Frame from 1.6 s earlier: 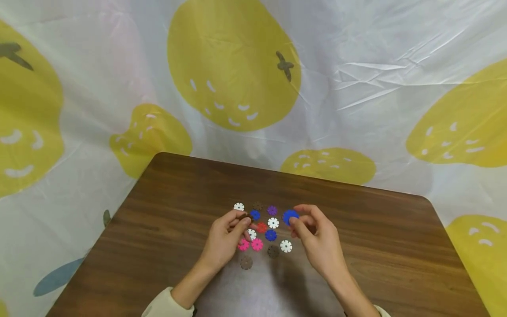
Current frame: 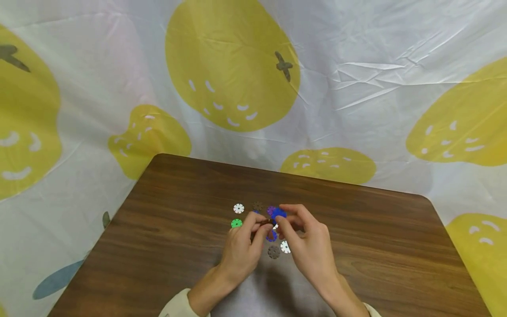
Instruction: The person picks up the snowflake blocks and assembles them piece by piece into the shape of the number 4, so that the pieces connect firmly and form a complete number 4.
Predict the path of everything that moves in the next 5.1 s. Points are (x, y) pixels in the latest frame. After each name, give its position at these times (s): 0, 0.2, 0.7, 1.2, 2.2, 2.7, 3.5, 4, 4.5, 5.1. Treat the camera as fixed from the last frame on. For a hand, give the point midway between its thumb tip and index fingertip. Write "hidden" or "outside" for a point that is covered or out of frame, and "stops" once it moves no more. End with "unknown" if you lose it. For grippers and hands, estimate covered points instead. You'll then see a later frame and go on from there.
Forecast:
dark brown snowflake block: (265, 223) (265, 222) (267, 222) (264, 222) (253, 223) (254, 223) (255, 225) (251, 223) (255, 223) (281, 273)
blue snowflake block: (278, 216) (278, 215) (280, 216) (275, 218) (264, 217) (264, 217) (266, 218) (262, 217) (265, 217) (287, 263)
white snowflake block: (286, 247) (286, 247) (286, 247) (286, 247) (286, 247) (286, 247) (291, 246) (293, 233) (300, 216) (302, 212)
right hand: (279, 210) (279, 210) (280, 212) (277, 213) (292, 231) (288, 237) (292, 241) (294, 228) (302, 213) (305, 208)

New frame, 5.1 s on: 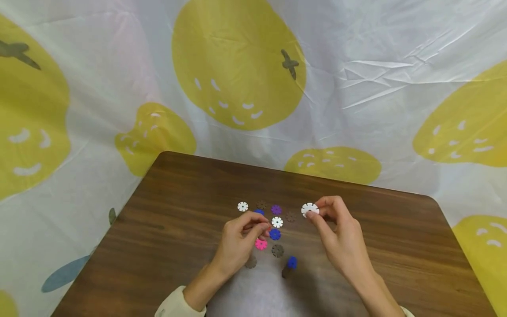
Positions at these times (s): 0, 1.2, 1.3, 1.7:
dark brown snowflake block: (286, 272) (302, 288) hidden hidden
blue snowflake block: (292, 262) (306, 276) (305, 274) (293, 245)
white snowflake block: (310, 210) (324, 212) (326, 213) (321, 213)
left hand: (272, 222) (303, 274) (301, 271) (294, 245)
right hand: (311, 207) (324, 208) (326, 209) (321, 209)

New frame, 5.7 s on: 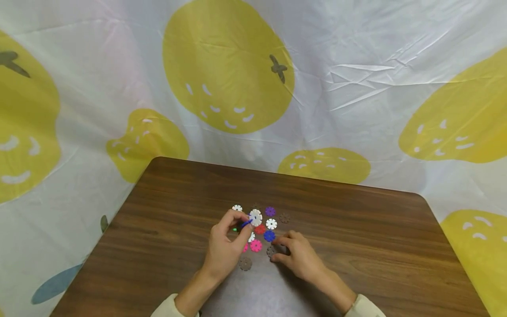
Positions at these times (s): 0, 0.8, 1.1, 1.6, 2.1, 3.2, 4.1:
dark brown snowflake block: (240, 228) (242, 230) (244, 230) (249, 233) (251, 233) (249, 234) (240, 234)
blue snowflake block: (246, 223) (251, 225) (253, 227) (259, 229) (261, 227) (260, 227) (248, 227)
white snowflake block: (255, 217) (260, 220) (262, 221) (269, 226) (272, 226) (271, 223) (259, 222)
dark brown snowflake block: (272, 252) (275, 240) (285, 227) (292, 218) (286, 215) (280, 215) (271, 219)
left hand: (255, 221) (259, 223) (261, 225) (266, 228) (268, 227) (268, 225) (267, 217)
right hand: (273, 245) (277, 237) (286, 224) (295, 214) (290, 212) (284, 214) (306, 211)

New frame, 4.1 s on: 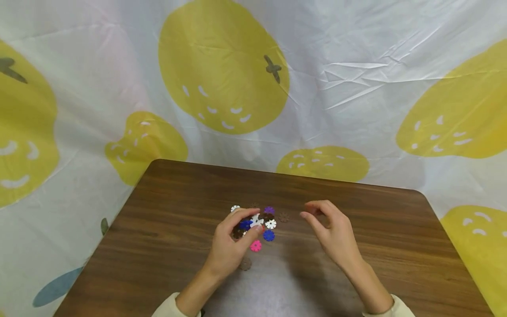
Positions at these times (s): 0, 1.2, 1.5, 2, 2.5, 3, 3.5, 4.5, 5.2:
brown snowflake block: (284, 217) (284, 217) (284, 217) (287, 221) (293, 211) (296, 205) (289, 208) (278, 211) (271, 211)
right hand: (303, 209) (291, 213) (285, 213) (288, 216) (291, 207) (293, 201) (287, 201) (279, 204) (275, 204)

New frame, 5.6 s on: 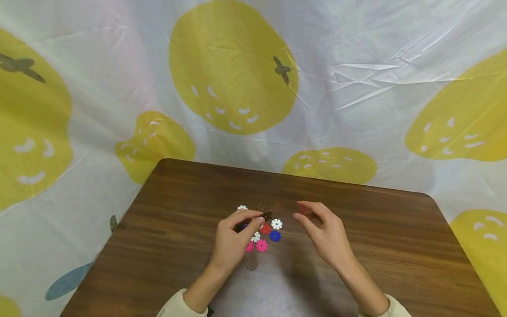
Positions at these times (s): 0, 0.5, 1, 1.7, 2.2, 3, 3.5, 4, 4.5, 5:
dark brown snowflake block: (265, 216) (267, 218) (269, 220) (269, 221) stops
brown snowflake block: (276, 210) (277, 212) (279, 215) stops
blue snowflake block: (275, 236) (275, 236) (275, 236) (274, 236) (278, 231) (303, 211) (304, 208) (297, 211) (292, 213) (290, 209)
right hand: (296, 206) (292, 225) (288, 229) (276, 233) (282, 228) (305, 208) (305, 204) (299, 207) (295, 209) (293, 205)

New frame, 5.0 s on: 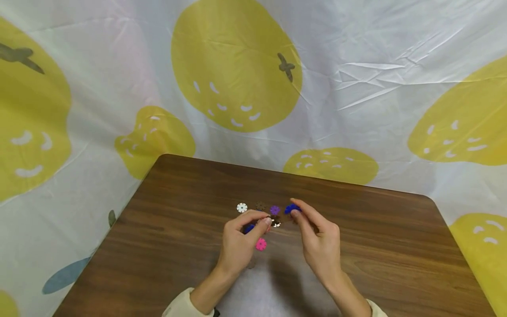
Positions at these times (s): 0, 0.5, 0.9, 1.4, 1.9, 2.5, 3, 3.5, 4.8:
brown snowflake block: (283, 216) (283, 216) (277, 213) (273, 210) (273, 211) (273, 213) stops
blue snowflake block: (293, 209) (293, 209) (290, 209) (284, 205) (284, 206) (283, 208) (282, 210) (280, 209) (285, 213)
white snowflake block: (276, 223) (276, 223) (276, 223) (276, 223) (276, 223) (276, 223) (275, 223) (279, 226) (305, 211)
right hand: (294, 204) (293, 206) (294, 202) (307, 195) (304, 202) (282, 218) (279, 221) (283, 223) (303, 204)

